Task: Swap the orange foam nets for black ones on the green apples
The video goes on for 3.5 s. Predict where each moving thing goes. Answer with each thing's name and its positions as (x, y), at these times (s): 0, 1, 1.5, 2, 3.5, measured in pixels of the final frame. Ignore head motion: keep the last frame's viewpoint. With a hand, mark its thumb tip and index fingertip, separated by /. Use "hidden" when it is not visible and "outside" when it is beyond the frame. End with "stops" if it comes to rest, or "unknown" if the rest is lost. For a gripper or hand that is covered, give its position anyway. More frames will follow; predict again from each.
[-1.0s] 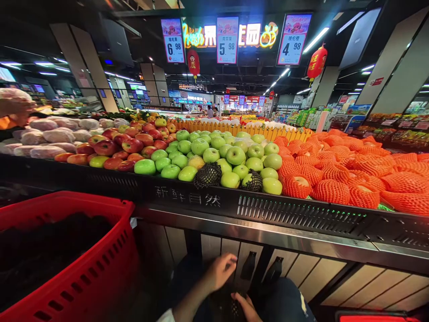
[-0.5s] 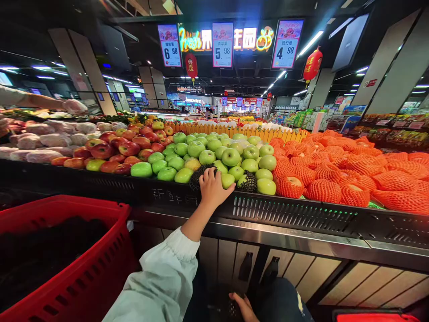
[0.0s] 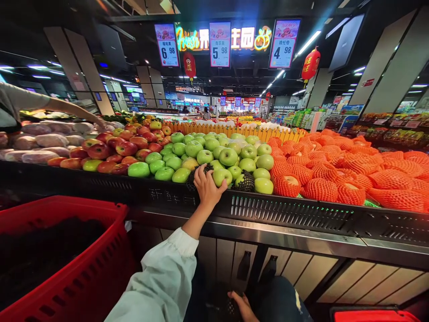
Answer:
green apple in black foam net: (230, 308) (226, 172) (220, 175) (225, 176) (225, 176)
green apple: (222, 178) (204, 280) (208, 284) (207, 280) (237, 298)
left hand: (224, 179)/(215, 173) (196, 270)/(205, 275) (201, 272)/(207, 276) (201, 271)/(209, 278) (35, 270)/outside
right hand: (232, 292)/(232, 290) (217, 182)/(228, 166) (209, 183)/(219, 168) (206, 266)/(207, 245) (227, 296)/(229, 293)

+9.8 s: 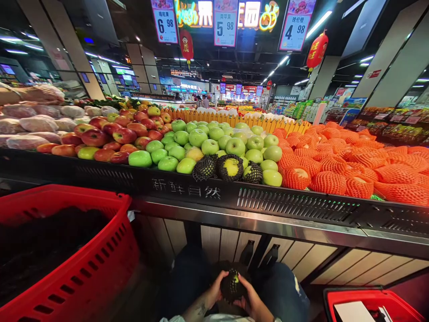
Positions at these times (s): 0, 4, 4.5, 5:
green apple: (232, 285) (228, 126) stops
black foam net: (231, 287) (227, 127) stops

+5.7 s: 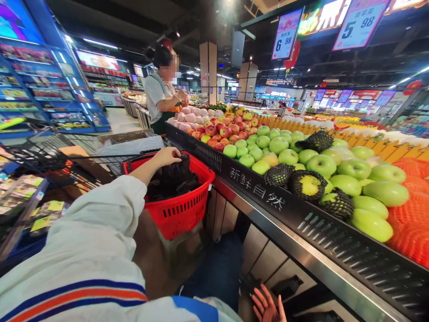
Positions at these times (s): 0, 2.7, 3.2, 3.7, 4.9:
green apple: (371, 225) (371, 225) (371, 225) (371, 225) (397, 239)
black foam net: (180, 165) hidden (265, 301) (314, 302) (341, 247)

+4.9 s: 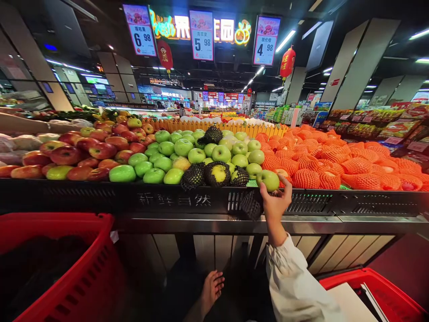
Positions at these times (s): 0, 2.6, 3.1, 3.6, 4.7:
green apple: (267, 181) (229, 284) (228, 287) (228, 282) (228, 286)
black foam net: (251, 204) (238, 293) (229, 288) (229, 285) (229, 292)
left hand: (217, 270)/(222, 273) (229, 285)/(233, 282) (221, 271)/(227, 283) (222, 271)/(227, 273) (223, 270)/(234, 278)
right hand: (262, 184)/(277, 177) (237, 283)/(238, 281) (243, 276)/(235, 272) (239, 280)/(235, 271) (235, 288)/(237, 282)

